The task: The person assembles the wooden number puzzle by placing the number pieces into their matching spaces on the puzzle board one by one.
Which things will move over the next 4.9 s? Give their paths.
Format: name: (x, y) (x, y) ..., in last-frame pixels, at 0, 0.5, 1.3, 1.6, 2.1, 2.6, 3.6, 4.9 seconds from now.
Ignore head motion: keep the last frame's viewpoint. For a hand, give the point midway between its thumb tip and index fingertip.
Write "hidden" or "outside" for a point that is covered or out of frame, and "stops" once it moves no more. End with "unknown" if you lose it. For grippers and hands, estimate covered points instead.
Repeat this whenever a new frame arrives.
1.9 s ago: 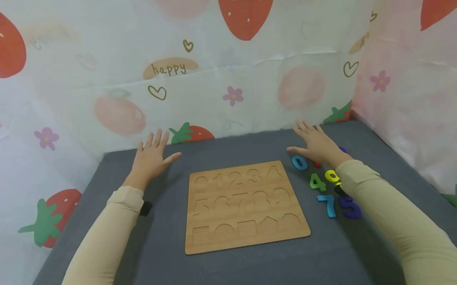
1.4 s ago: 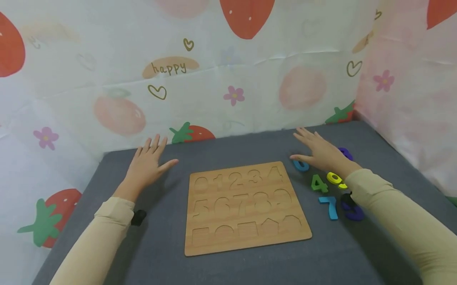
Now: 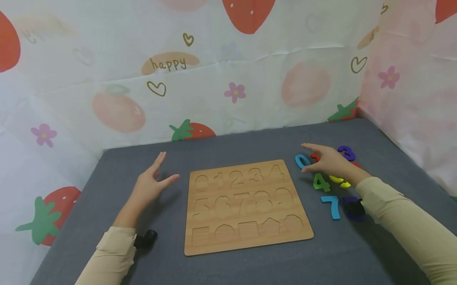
blue number 0 piece: (303, 162) (303, 162) (302, 162) (302, 162) (302, 162) (291, 160) (233, 168) (201, 180)
left hand: (173, 162) (176, 168) (182, 179) (185, 182) (188, 184) stops
right hand: (293, 156) (291, 159) (291, 161) (291, 161) (291, 161) (281, 157) (228, 167) (198, 178)

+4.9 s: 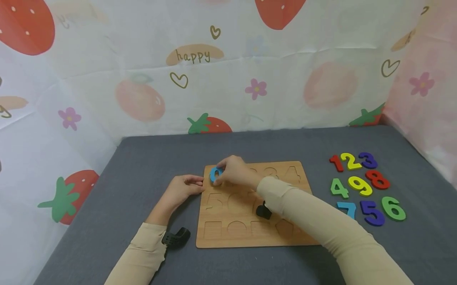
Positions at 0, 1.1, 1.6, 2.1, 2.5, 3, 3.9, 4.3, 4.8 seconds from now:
right hand: (213, 173) (216, 171) (244, 161) (276, 160) (294, 157) (315, 153) (323, 160) (324, 162) (319, 158)

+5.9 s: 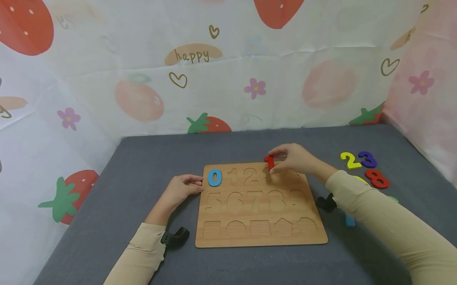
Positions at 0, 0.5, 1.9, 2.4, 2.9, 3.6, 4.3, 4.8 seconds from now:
red number 1 piece: (270, 164) (249, 168) (234, 176) stops
right hand: (264, 161) (244, 166) (228, 174) (228, 175) (228, 174) (228, 174) (238, 165) (274, 163)

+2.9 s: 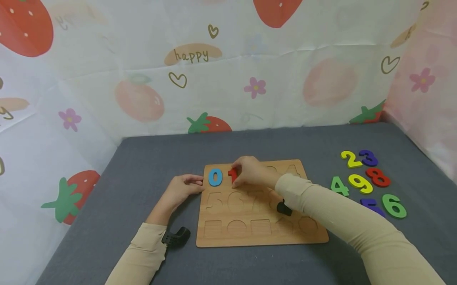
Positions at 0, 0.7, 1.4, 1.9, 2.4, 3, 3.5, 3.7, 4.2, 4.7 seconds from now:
right hand: (228, 174) (229, 174) (239, 165) (274, 162) (299, 162) (317, 168) (325, 175) (326, 177) (325, 180) (325, 182)

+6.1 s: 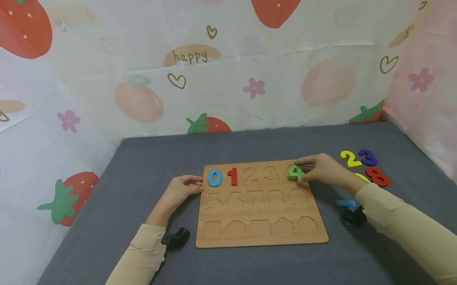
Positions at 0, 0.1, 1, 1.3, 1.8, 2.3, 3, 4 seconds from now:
right hand: (287, 169) (286, 169) (282, 170) (282, 170) (283, 170) (288, 165) (323, 153) (334, 157)

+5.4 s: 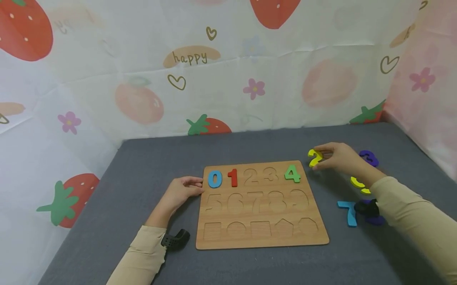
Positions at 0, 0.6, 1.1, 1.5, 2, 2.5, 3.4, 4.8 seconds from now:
yellow number 2 piece: (315, 158) (285, 164) (265, 170) (255, 172) (251, 176) stops
right hand: (304, 157) (276, 162) (259, 169) (248, 171) (244, 173) (243, 174) (243, 173) (250, 170)

